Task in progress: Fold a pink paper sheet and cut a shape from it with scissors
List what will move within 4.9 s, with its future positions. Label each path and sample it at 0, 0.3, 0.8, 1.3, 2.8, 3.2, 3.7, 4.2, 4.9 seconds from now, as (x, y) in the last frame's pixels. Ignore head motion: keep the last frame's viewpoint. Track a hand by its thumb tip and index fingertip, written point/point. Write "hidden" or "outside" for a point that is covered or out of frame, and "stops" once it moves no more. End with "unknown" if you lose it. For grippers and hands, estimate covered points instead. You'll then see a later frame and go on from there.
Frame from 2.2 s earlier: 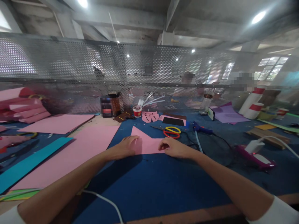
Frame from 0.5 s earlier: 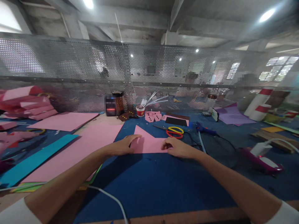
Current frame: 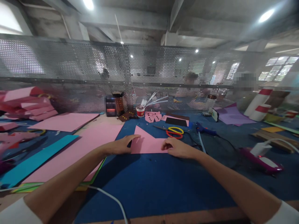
left hand: (134, 152)/(140, 137) (134, 153)/(141, 137) (132, 153)/(140, 136) (130, 153)/(141, 137) (128, 153)/(140, 137) (127, 153)/(140, 137) (127, 153)/(141, 137) (127, 152)/(140, 137) (133, 152)/(140, 137)

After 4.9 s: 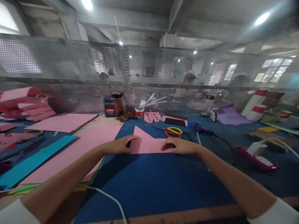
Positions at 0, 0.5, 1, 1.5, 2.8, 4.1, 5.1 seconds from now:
left hand: (133, 152)/(139, 137) (147, 152)/(143, 139) (149, 151)/(145, 139) (147, 151)/(144, 138) (139, 151)/(142, 137) (129, 153)/(140, 137) (125, 153)/(140, 138)
right hand: (174, 151)/(162, 150) (154, 152)/(154, 150) (152, 152)/(154, 150) (155, 151)/(154, 150) (162, 151)/(157, 151) (169, 152)/(159, 152) (172, 152)/(162, 153)

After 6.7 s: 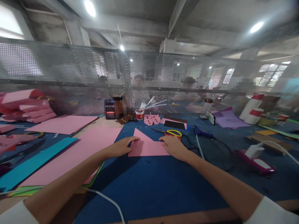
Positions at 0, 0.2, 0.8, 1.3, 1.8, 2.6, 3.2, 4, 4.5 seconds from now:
folded pink paper sheet: (147, 146) (147, 146) (147, 147) (144, 142) (148, 143) (149, 133) (145, 171) (147, 175) (147, 175)
left hand: (129, 150)/(140, 139) (129, 148)/(140, 139) (134, 132)/(137, 129) (132, 136)/(134, 130) (132, 138)/(134, 130) (127, 124)/(127, 124) (140, 142)/(141, 138) (147, 164)/(153, 151) (151, 161)/(154, 151)
right hand: (162, 143)/(159, 142) (161, 143)/(159, 142) (164, 139)/(163, 139) (167, 133)/(167, 133) (167, 134)/(166, 134) (172, 127)/(170, 125) (163, 141)/(161, 142) stops

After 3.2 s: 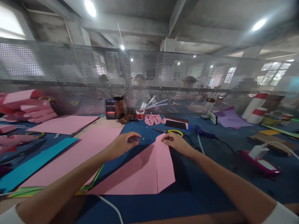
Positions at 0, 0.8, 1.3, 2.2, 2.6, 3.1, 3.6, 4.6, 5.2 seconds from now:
left hand: (141, 142)/(142, 138) (148, 165)/(154, 151) (152, 162)/(155, 151) (152, 160)/(157, 150) (152, 160)/(157, 148) (152, 159)/(156, 148) (152, 160)/(156, 149) (152, 159)/(155, 152) (148, 141)/(150, 135)
right hand: (164, 142)/(162, 142) (165, 144)/(162, 144) (164, 143)/(163, 144) (166, 144)/(162, 145) (166, 145)/(162, 145) (166, 145)/(162, 146) (166, 145)/(163, 145) (165, 145)/(162, 144) (164, 138)/(161, 134)

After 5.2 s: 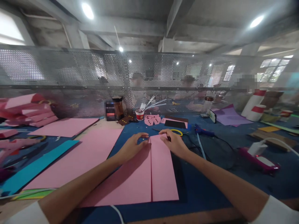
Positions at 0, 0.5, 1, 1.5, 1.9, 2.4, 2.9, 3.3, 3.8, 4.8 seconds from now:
folded pink paper sheet: (144, 173) (145, 177) (144, 179) (145, 181) (146, 181) (146, 182) (146, 182) (146, 182) (143, 175) (147, 175)
left hand: (147, 141)/(149, 136) (151, 140)/(151, 140) (149, 141)/(150, 141) (148, 142)/(151, 143) (147, 144)/(151, 145) (148, 144)/(150, 146) (147, 144)/(150, 146) (148, 145)/(150, 147) (147, 139)/(147, 139) (150, 153)/(154, 146)
right hand: (162, 138)/(160, 134) (160, 137)/(158, 133) (153, 140)/(152, 140) (154, 140)/(153, 141) (154, 143)/(153, 143) (155, 143)/(152, 143) (155, 143)/(152, 144) (155, 144)/(151, 144) (158, 139)/(159, 140) (165, 143)/(162, 140)

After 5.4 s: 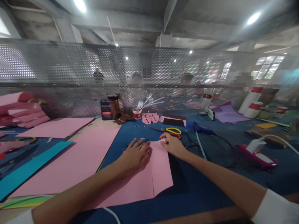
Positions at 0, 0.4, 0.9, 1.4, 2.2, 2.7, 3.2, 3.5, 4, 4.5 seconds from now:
folded pink paper sheet: (145, 175) (146, 176) (145, 175) (149, 170) (150, 169) (151, 168) (151, 168) (153, 162) stops
left hand: (147, 154)/(152, 146) (148, 157)/(152, 149) (150, 159)/(152, 148) (151, 161)/(153, 148) (151, 161)/(153, 147) (151, 163)/(154, 150) (151, 163)/(155, 150) (152, 164)/(157, 150) stops
right hand: (163, 142)/(161, 139) (163, 144)/(160, 141) (164, 146)/(161, 144) (164, 142)/(161, 142) (164, 146)/(161, 143) (164, 145)/(161, 144) (163, 147)/(161, 145) (165, 145)/(160, 144) (166, 147)/(161, 147) (165, 148)/(160, 149)

